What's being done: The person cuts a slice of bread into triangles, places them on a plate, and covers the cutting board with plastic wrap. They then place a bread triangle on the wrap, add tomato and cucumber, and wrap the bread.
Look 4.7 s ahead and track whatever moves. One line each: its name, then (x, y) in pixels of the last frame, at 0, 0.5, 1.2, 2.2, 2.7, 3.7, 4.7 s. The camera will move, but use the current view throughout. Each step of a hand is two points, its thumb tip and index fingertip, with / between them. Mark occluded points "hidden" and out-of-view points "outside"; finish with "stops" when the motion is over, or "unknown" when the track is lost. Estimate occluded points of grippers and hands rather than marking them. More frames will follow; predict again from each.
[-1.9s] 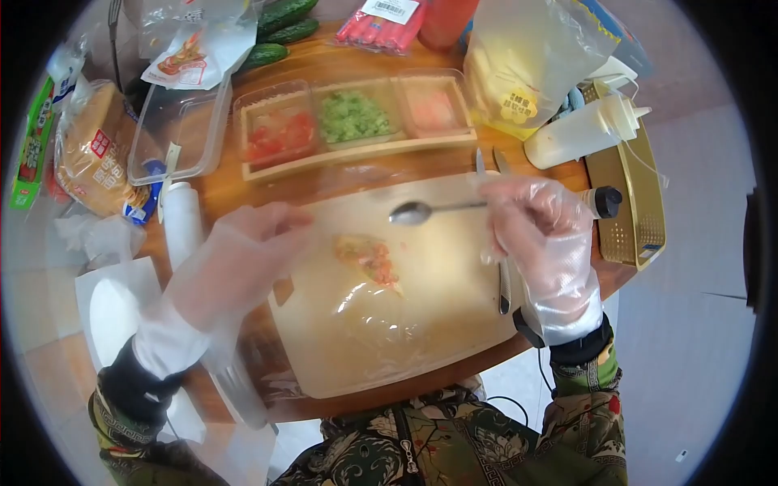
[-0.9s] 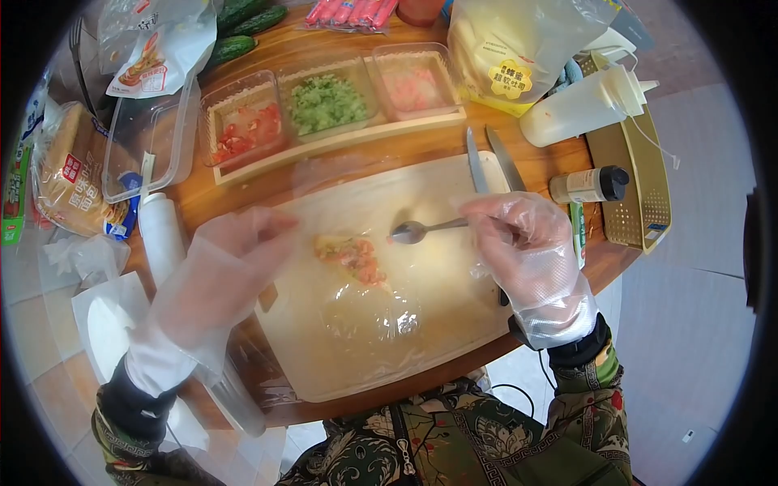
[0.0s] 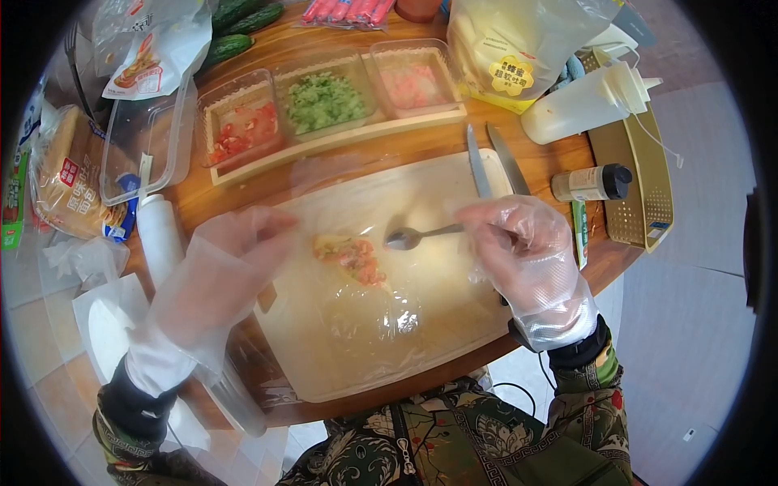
metal spoon: (433, 232) (429, 235) (430, 242) (384, 261) (410, 233) (349, 81) (369, 106)
sheet of clear plastic wrap: (359, 286) (360, 285) (361, 285) (355, 277) (354, 267) (354, 277) (360, 294)
left hand: (290, 247)/(291, 236) (290, 246)/(290, 233) (288, 247)/(289, 234) (281, 245)/(286, 231) (280, 238)/(280, 232) (251, 246)/(251, 228) (264, 226)/(262, 209)
right hand: (475, 232)/(463, 224) (470, 234)/(459, 224) (473, 233)/(454, 225) (457, 317)/(439, 300) (478, 272)/(472, 250) (382, 87)/(364, 63) (439, 176)/(445, 176)

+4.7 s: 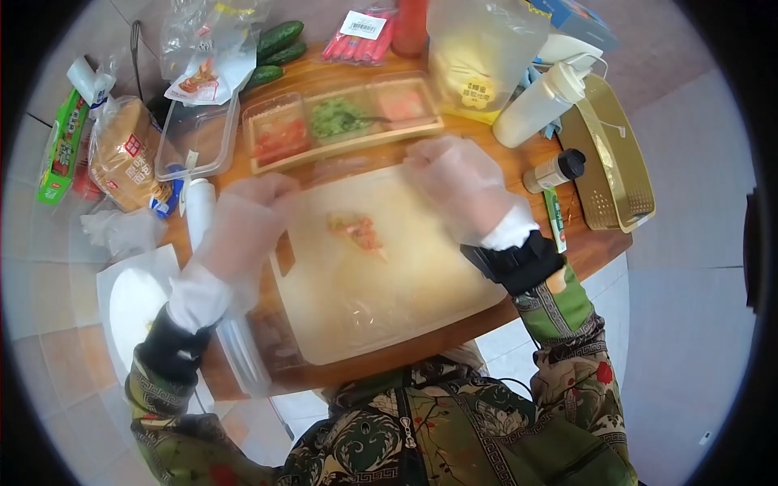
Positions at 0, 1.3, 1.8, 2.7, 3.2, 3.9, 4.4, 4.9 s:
sheet of clear plastic wrap: (362, 258) (363, 255) (359, 254) (358, 253) (357, 255) (356, 265) (358, 274) (355, 279)
left hand: (293, 198)/(291, 191) (301, 183)/(295, 173) (313, 180)/(310, 175) (314, 158)/(309, 168) (308, 176)/(311, 181) (310, 208)/(305, 212) (316, 233)/(312, 235) (313, 247)/(312, 248)
right hand: (417, 162)/(424, 166) (392, 149)/(398, 150) (398, 152)/(402, 157) (398, 152)/(397, 161) (392, 169)/(389, 172) (390, 200)/(389, 201) (385, 218)/(386, 214) (379, 240)/(379, 239)

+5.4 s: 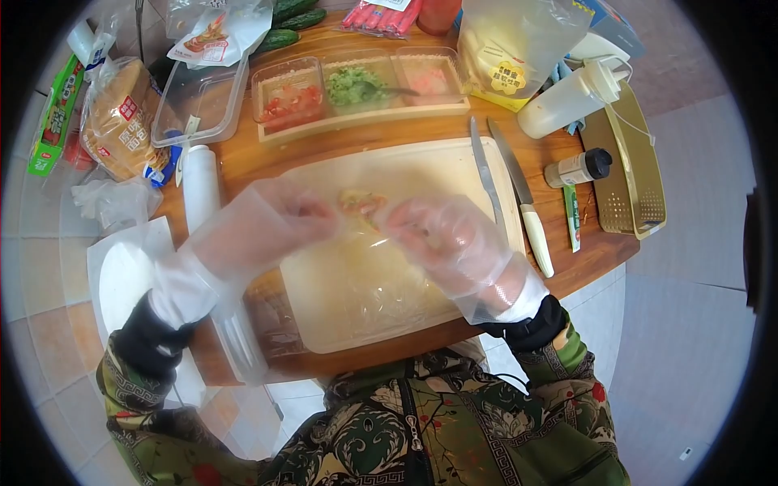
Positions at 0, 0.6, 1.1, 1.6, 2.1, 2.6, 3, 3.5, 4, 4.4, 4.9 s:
sheet of clear plastic wrap: (367, 266) (367, 265) (364, 267) (362, 268) (363, 267) (369, 256) (373, 239) stops
left hand: (330, 232)/(327, 231) (333, 239)/(329, 238) (338, 243)/(335, 244) (340, 244)/(334, 245) (337, 237)/(334, 239) (330, 194)/(330, 201) (337, 155)/(338, 162) (345, 130)/(339, 140) (347, 130)/(344, 138) (340, 126)/(336, 138) (342, 127)/(336, 137)
right hand: (392, 232)/(391, 228) (397, 265)/(386, 248) (402, 265)/(390, 247) (401, 271)/(390, 250) (400, 257)/(397, 244) (418, 213)/(412, 207) (433, 156)/(431, 153) (430, 125)/(428, 130) (407, 146)/(406, 152) (417, 141)/(417, 147) (410, 136)/(409, 153)

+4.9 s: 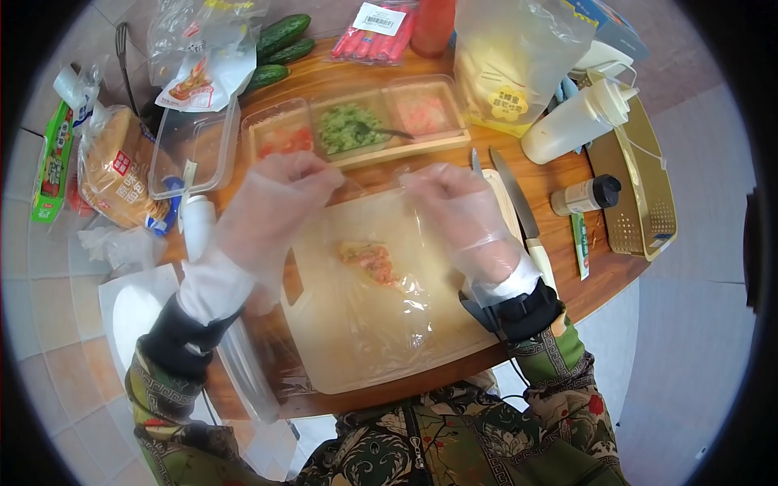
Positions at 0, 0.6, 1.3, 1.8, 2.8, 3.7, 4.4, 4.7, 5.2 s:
sheet of clear plastic wrap: (377, 282) (378, 279) (378, 275) (373, 286) (378, 300) stops
plain bread triangle: hidden hidden hidden (154, 375) (163, 355) (324, 324) (394, 300) (389, 309) (390, 250)
left hand: (334, 178)/(330, 187) (328, 171)/(325, 183) (286, 169)/(285, 188) (123, 333)/(122, 324) (172, 360)/(159, 341) (319, 314)/(308, 302) (380, 300)/(382, 218) (368, 307)/(372, 218) (364, 268)/(376, 237)
right hand: (406, 181)/(407, 197) (420, 180)/(423, 190) (440, 176)/(439, 176) (405, 252)/(391, 234) (328, 281)/(311, 258) (368, 328)/(351, 288) (445, 278)/(436, 235) (415, 280)/(396, 249) (412, 260)/(405, 206)

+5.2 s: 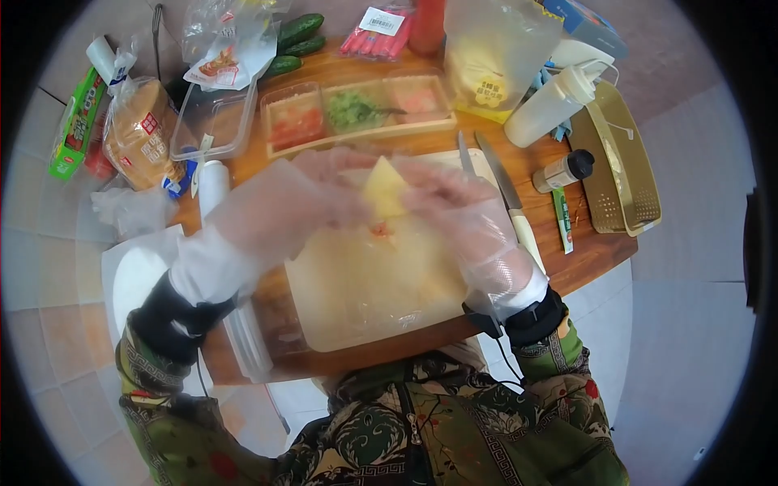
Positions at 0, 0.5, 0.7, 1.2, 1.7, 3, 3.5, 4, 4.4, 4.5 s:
plain bread triangle: (384, 191) (380, 204) (377, 209) (380, 210) (373, 213) stops
left hand: (362, 203)/(373, 188) (353, 206)/(365, 195) (353, 207)/(363, 201) (347, 182)/(349, 173) (338, 181)/(341, 181) (359, 201)/(359, 197) (357, 203)/(354, 198) stops
right hand: (402, 198)/(398, 160) (390, 200)/(388, 168) (387, 201)/(382, 170) (398, 206)/(386, 187) (386, 209)/(378, 196) (385, 206)/(379, 194) (389, 222)/(388, 196) (408, 193)/(405, 179) (384, 227)/(380, 202) (385, 229)/(380, 202)

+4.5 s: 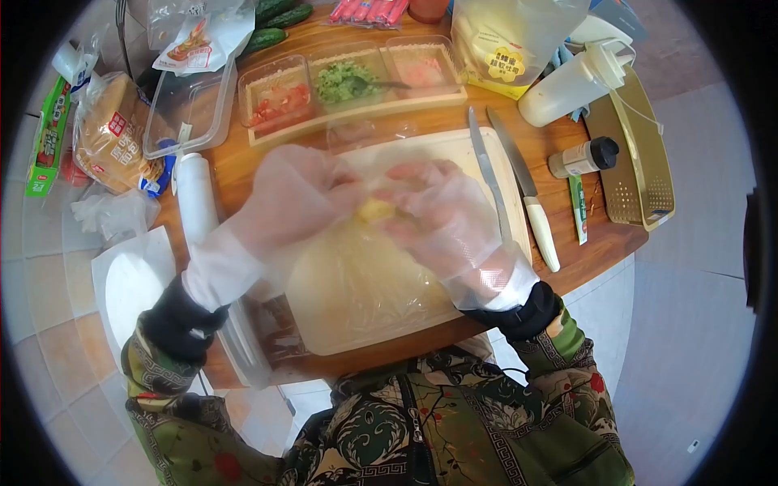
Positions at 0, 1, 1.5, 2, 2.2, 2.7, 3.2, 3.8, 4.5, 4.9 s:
left hand: (358, 191)/(347, 192) (342, 213)/(356, 186) (351, 210)/(359, 190) (343, 215)/(355, 190) (337, 218)/(348, 195) (329, 227)/(337, 208) (328, 228)/(338, 207) (330, 225)/(350, 204) (342, 232)/(358, 205) (333, 227)/(343, 211)
right hand: (388, 224)/(381, 192) (389, 219)/(383, 192) (400, 218)/(393, 192) (473, 194)/(463, 174) (474, 186)/(464, 174) (469, 196)/(449, 176) (437, 217)/(408, 185) (421, 219)/(388, 178) (446, 203)/(434, 189) (457, 212)/(430, 194)

